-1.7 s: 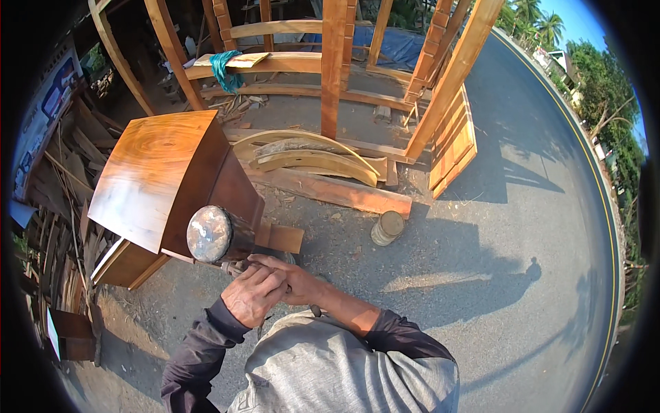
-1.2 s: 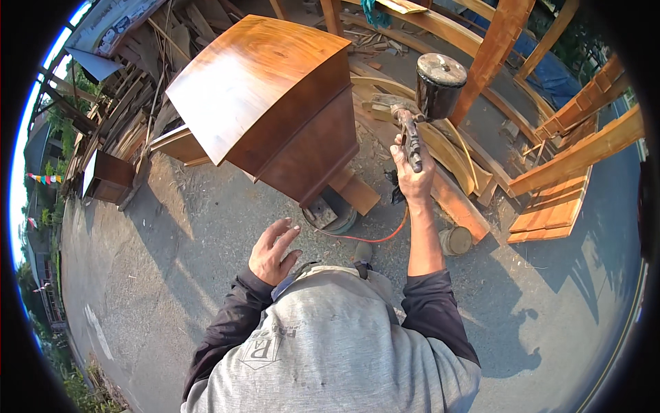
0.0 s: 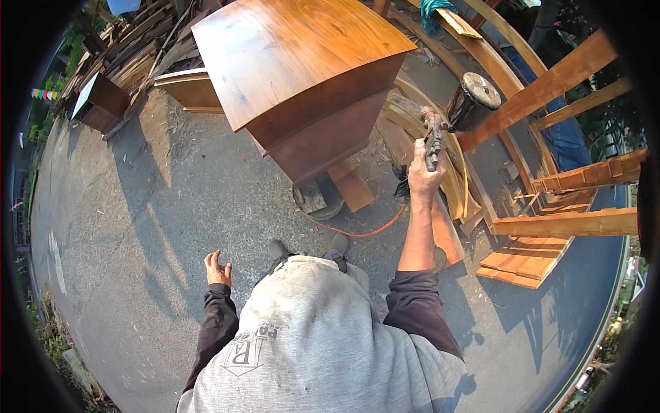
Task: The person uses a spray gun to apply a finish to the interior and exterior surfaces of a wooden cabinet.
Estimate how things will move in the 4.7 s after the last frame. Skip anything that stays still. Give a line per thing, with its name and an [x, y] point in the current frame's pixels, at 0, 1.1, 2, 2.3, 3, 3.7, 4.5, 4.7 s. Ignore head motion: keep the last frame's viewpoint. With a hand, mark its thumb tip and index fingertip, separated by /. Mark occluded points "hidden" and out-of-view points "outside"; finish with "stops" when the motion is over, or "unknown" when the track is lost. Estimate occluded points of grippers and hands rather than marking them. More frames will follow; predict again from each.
spray gun with metal cup: [454, 116] [302, 189] [300, 263] [292, 298] [299, 322] [383, 182] [455, 113] [414, 125]
left hand: [228, 265]/[219, 251] [275, 262]/[277, 214] [279, 275]/[290, 262] [279, 264]/[292, 240] [305, 256]/[314, 243] [374, 221]/[361, 194] [279, 245]/[253, 227] [263, 252]/[237, 237]
right hand: [418, 144]/[428, 136] [269, 241]/[288, 216] [343, 264]/[343, 243] [367, 297]/[371, 270] [381, 321]/[401, 297] [354, 248]/[387, 209] [429, 145]/[440, 133] [392, 166]/[396, 155]

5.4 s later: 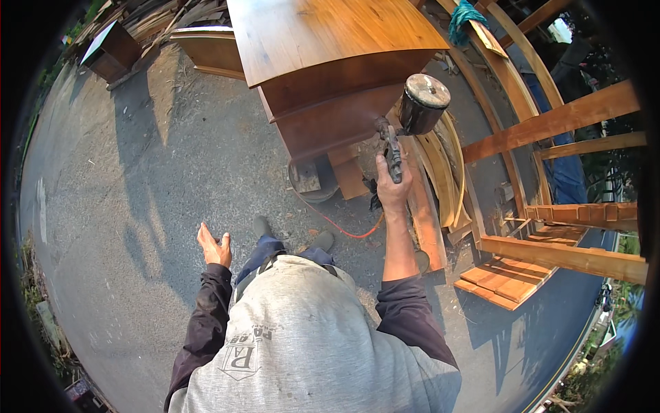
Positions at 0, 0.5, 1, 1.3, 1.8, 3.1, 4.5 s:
spray gun with metal cup: [408, 124] [452, 164] [351, 205] [322, 251] [293, 260] [398, 232] [346, 162]
left hand: [225, 235]/[202, 223] [273, 225]/[268, 208] [325, 230]/[325, 202] [297, 260]/[309, 251] [280, 241]/[294, 218] [361, 248]/[363, 207] [233, 244]/[222, 234]
right hand: [380, 159]/[392, 143] [410, 184]/[424, 173] [329, 252]/[346, 228] [356, 235]/[353, 224] [342, 260]/[351, 248] [382, 252]/[385, 226] [336, 205]/[337, 187]

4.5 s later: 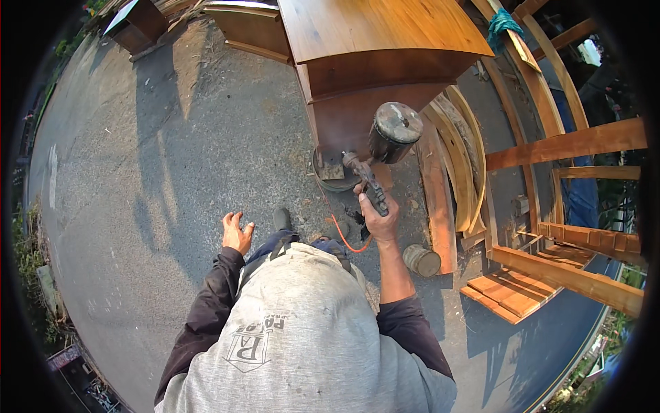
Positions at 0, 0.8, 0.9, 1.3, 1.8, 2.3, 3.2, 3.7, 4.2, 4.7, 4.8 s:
spray gun with metal cup: [381, 153] [433, 199] [427, 200] [383, 257] [360, 261] [363, 282] [422, 191] [476, 147] [409, 141] [380, 139] [403, 129]
left hand: [250, 225]/[239, 213] [401, 231]/[396, 199] [397, 229]/[394, 203] [360, 266]/[368, 256] [343, 267]/[358, 254] [356, 284]/[370, 272] [409, 211]/[393, 202] [301, 223]/[295, 215] [265, 231]/[258, 225] [251, 239]/[244, 234] [249, 241]/[243, 237]
right hand: [366, 196]/[369, 178] [373, 225]/[404, 211] [365, 229]/[400, 214] [415, 237]/[408, 228] [397, 243]/[394, 247] [404, 258]/[400, 257] [372, 225]/[397, 202] [446, 164]/[450, 164] [387, 171]/[389, 170] [371, 176]/[374, 166] [389, 163]/[393, 155]

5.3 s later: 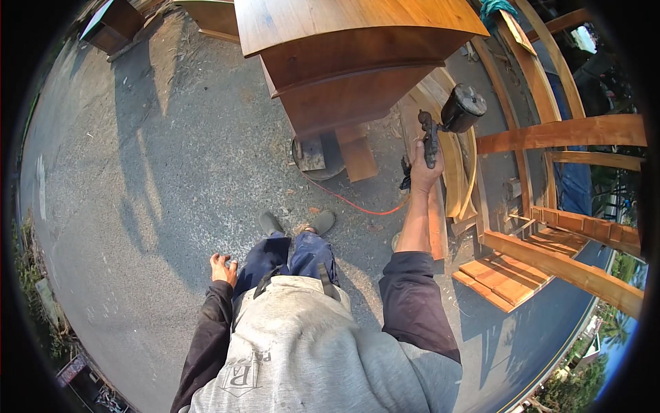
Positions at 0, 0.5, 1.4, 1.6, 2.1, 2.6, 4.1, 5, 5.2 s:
spray gun with metal cup: [448, 119] [343, 136] [443, 114] [426, 115] [319, 144] [364, 123] [342, 130] [369, 124] [334, 131]
left hand: [236, 262]/[229, 258] [224, 256]/[218, 251] [295, 283]/[288, 280] [289, 288]/[282, 285] [289, 307]/[282, 305] [295, 298]/[287, 296] [297, 294]/[291, 291] [302, 287]/[295, 285] [306, 291]/[299, 288]
right hand: [420, 142]/[425, 143] [331, 179]/[337, 167] [422, 144]/[431, 134] [411, 147]/[419, 136] [333, 180]/[334, 163] [368, 158]/[370, 144] [347, 164]/[349, 150] [365, 158]/[369, 147] [337, 169]/[339, 157]

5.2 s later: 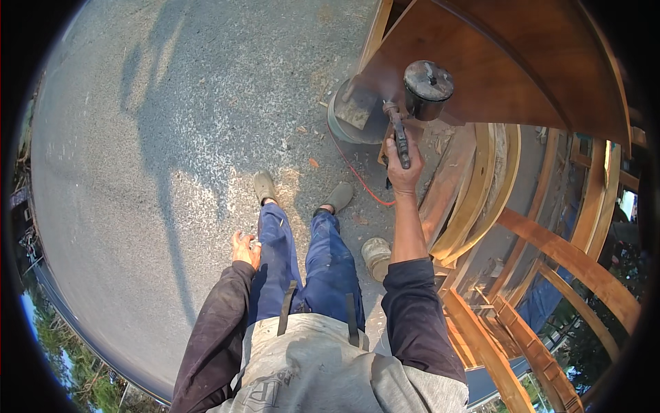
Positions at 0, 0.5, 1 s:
spray gun with metal cup: [416, 101] [426, 106] [490, 152]
right hand: [389, 142]/[400, 131] [401, 143]/[410, 132] [460, 167]/[471, 163]

